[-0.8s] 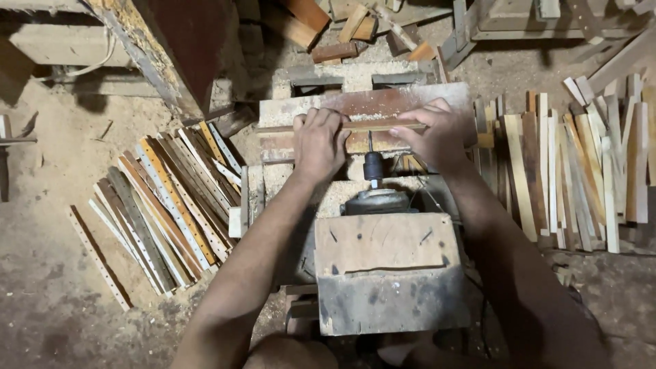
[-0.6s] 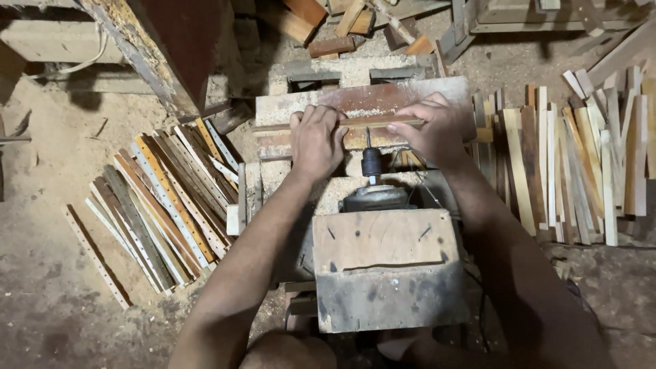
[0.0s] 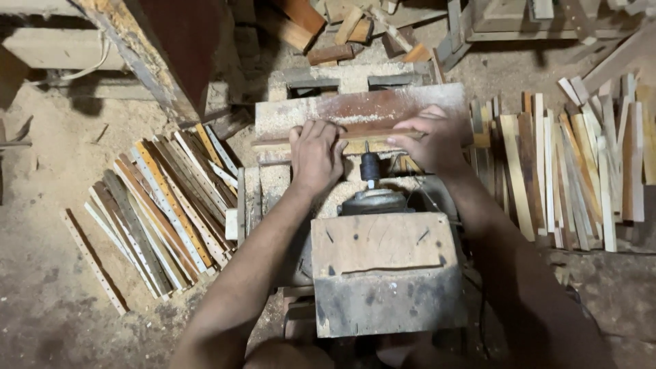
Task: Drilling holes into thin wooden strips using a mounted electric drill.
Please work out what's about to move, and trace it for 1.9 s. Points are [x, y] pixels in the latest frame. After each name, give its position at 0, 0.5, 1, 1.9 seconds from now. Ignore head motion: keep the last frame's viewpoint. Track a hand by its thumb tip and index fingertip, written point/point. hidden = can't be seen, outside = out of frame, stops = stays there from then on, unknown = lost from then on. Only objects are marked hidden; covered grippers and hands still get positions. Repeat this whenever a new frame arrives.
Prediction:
thin brown wooden strip: [351, 137] [338, 129] [337, 133] [322, 130]
right hand: [390, 142]/[394, 131] [387, 133]/[392, 123] [388, 134]/[393, 124] [378, 135]/[382, 123]

